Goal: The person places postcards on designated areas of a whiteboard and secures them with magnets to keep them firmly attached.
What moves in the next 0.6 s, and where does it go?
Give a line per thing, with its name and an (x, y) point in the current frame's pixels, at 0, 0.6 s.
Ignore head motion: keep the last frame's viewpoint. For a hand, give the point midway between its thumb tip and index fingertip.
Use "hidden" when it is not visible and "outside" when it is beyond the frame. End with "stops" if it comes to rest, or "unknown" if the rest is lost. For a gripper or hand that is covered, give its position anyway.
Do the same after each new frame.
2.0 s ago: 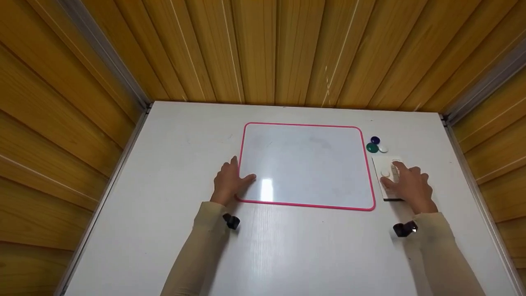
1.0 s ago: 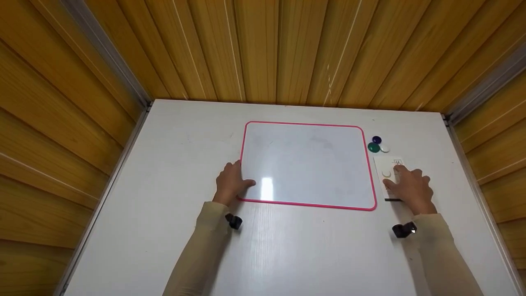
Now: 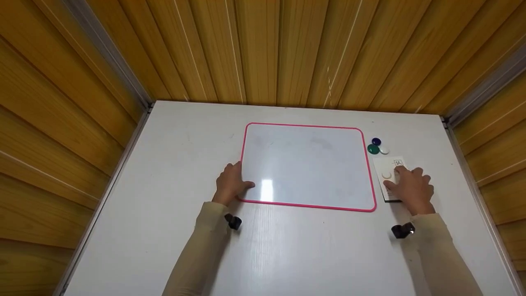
right hand: (396, 179) (409, 175)

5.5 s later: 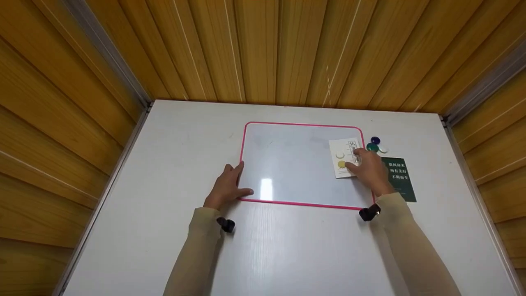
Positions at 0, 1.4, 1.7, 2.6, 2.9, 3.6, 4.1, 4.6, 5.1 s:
right hand: (354, 160) (351, 161) (351, 162) (352, 161) (354, 159) (364, 149) (373, 147) (380, 146) (385, 148)

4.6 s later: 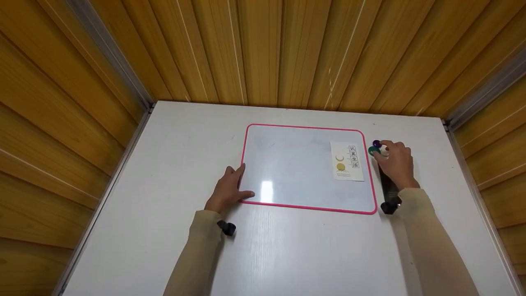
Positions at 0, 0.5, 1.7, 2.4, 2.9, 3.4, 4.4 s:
round white magnet: (384, 150) (385, 151) (386, 151) (385, 151) (387, 151) (390, 145) (374, 137)
right hand: (382, 150) (387, 151) (389, 154) (389, 155) (390, 152) (391, 148) (376, 138)

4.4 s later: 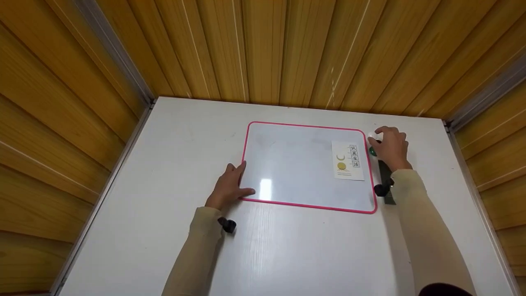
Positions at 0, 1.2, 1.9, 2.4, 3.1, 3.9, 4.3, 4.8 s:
round white magnet: (376, 136) (355, 136) (348, 137) (344, 139) stops
right hand: (377, 138) (357, 137) (351, 140) (348, 142) (348, 142) (350, 140) (360, 138) (375, 141)

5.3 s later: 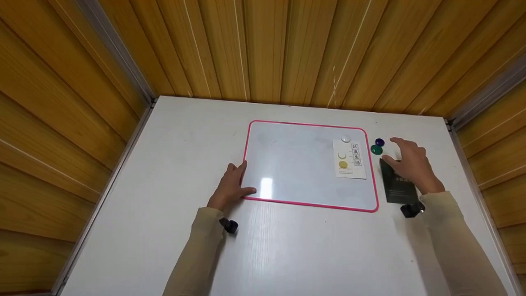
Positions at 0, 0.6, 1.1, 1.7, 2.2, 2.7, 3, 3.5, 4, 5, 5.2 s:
right hand: (391, 150) (402, 166) (403, 176) (401, 181) (400, 183) (402, 182) (402, 182) (402, 181) (407, 178) (413, 170) (413, 169)

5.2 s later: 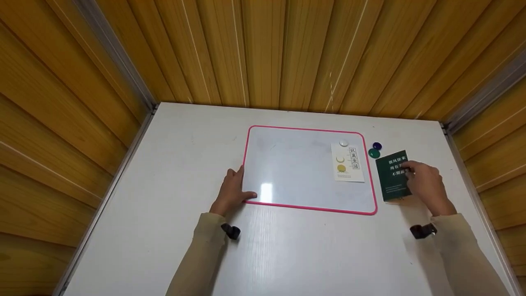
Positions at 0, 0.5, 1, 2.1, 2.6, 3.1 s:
dark green postcard: (395, 175) (395, 172) (393, 167) (375, 157) (367, 155) (357, 152)
right hand: (410, 172) (410, 169) (408, 164) (389, 154) (382, 152) (372, 150)

